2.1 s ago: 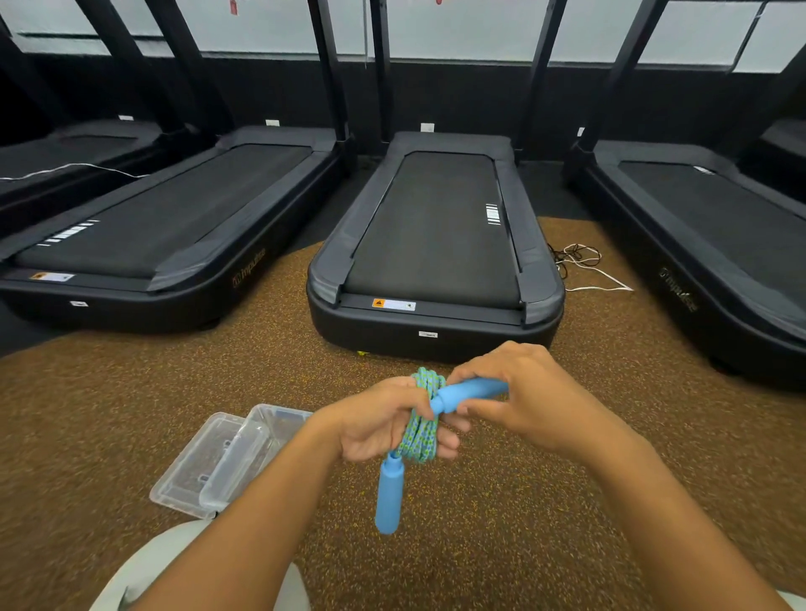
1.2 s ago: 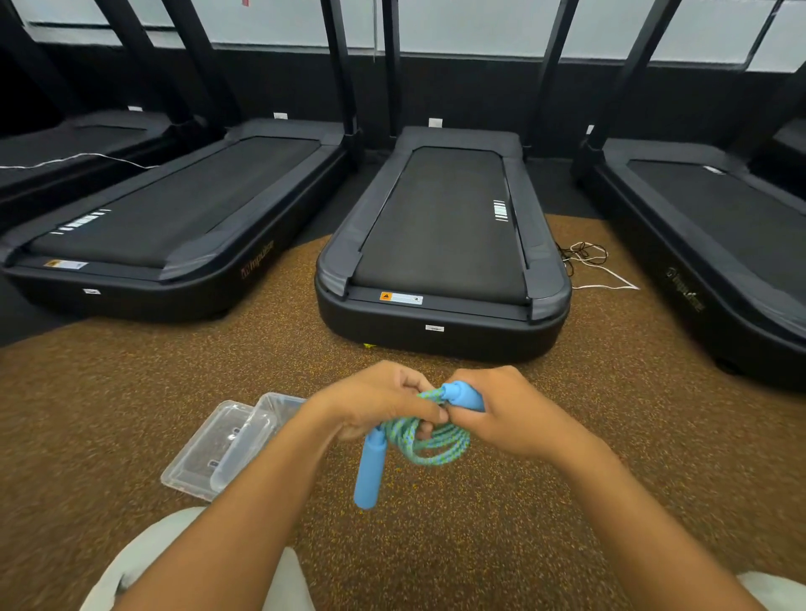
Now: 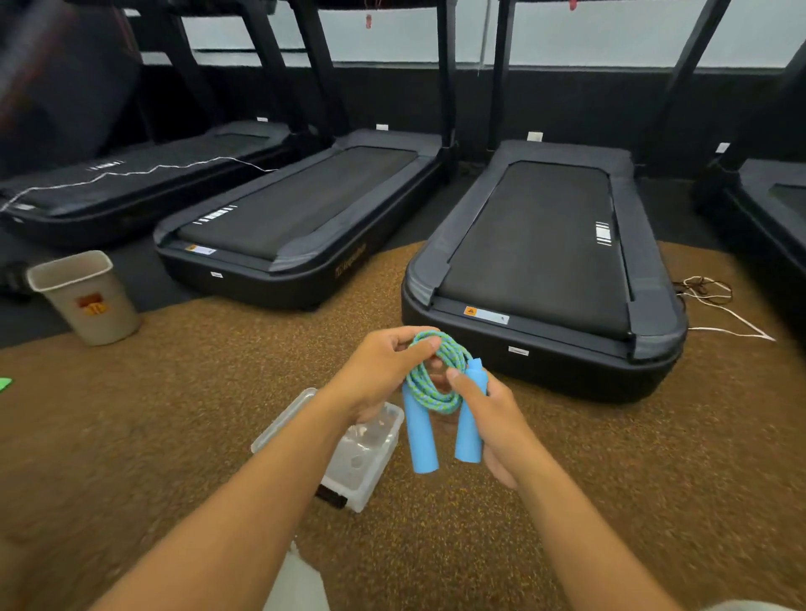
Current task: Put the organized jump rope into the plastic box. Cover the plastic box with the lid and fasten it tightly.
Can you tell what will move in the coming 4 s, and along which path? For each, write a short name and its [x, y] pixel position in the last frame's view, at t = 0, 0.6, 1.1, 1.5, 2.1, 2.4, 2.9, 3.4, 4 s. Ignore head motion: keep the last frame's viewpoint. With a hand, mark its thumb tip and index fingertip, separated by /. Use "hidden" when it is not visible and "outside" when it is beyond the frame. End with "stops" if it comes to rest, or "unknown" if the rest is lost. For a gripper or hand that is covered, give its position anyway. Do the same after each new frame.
green jump rope with blue handles: [440, 388] [350, 395] [342, 413] [352, 423] [365, 443] [360, 440] [356, 449] stops
left hand: [435, 343]/[447, 337] [355, 362]/[363, 360] [345, 391]/[350, 390] [352, 411]/[355, 418] [358, 430]/[360, 431] [356, 423]/[355, 421] [313, 398]/[316, 396] [260, 413]/[264, 413] [266, 444]/[265, 442]
right hand: [448, 372]/[437, 365] [346, 393]/[344, 388] [329, 419]/[333, 412] [341, 429]/[345, 425] [347, 442]/[357, 446] [354, 437]/[367, 442] [351, 402]/[353, 401] [303, 380]/[303, 372] [306, 402]/[312, 393]

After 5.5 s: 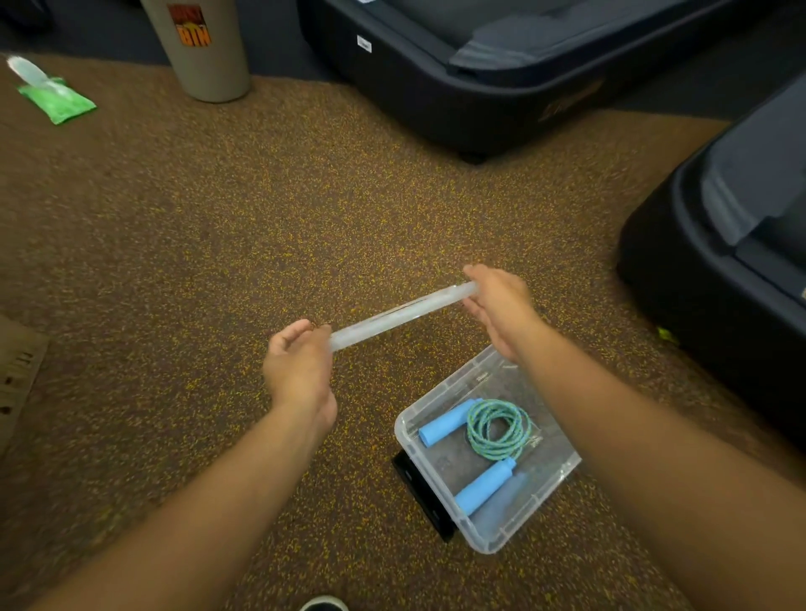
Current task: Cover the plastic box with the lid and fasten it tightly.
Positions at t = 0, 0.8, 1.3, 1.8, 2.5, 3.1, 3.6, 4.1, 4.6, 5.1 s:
clear plastic lid with black handle: [403, 315] [453, 362] [492, 415] [495, 434] [495, 435] [492, 435] [487, 432] [485, 430] [488, 430] [506, 432]
left hand: [331, 332]/[314, 322] [382, 399]/[359, 371] [423, 460]/[400, 432] [436, 478]/[415, 460] [440, 483]/[412, 460] [504, 407]/[527, 361] [515, 408]/[562, 328] [516, 406]/[550, 333] [514, 407]/[546, 340] [461, 435]/[481, 413]
right hand: [466, 274]/[463, 279] [534, 328]/[530, 319] [578, 366]/[573, 355] [577, 393]/[568, 381] [575, 395]/[570, 381] [571, 398]/[588, 390] [571, 395]/[586, 384] [572, 404]/[588, 383] [581, 407]/[582, 385] [516, 454]/[529, 423]

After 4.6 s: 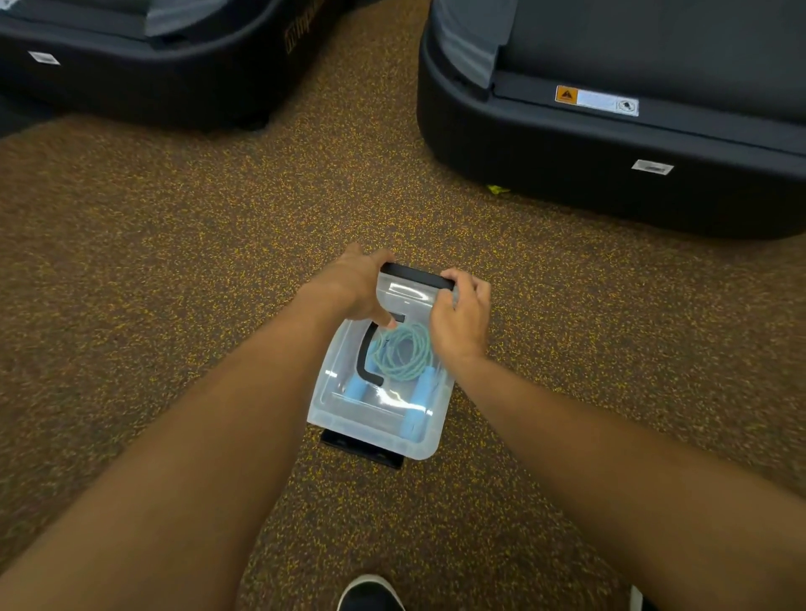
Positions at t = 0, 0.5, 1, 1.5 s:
left hand: [391, 329]/[389, 256] [354, 383]/[363, 353] [316, 467]/[346, 410] [329, 450]/[334, 417]
right hand: [443, 293]/[436, 274] [405, 367]/[406, 335] [398, 475]/[390, 419] [384, 464]/[396, 427]

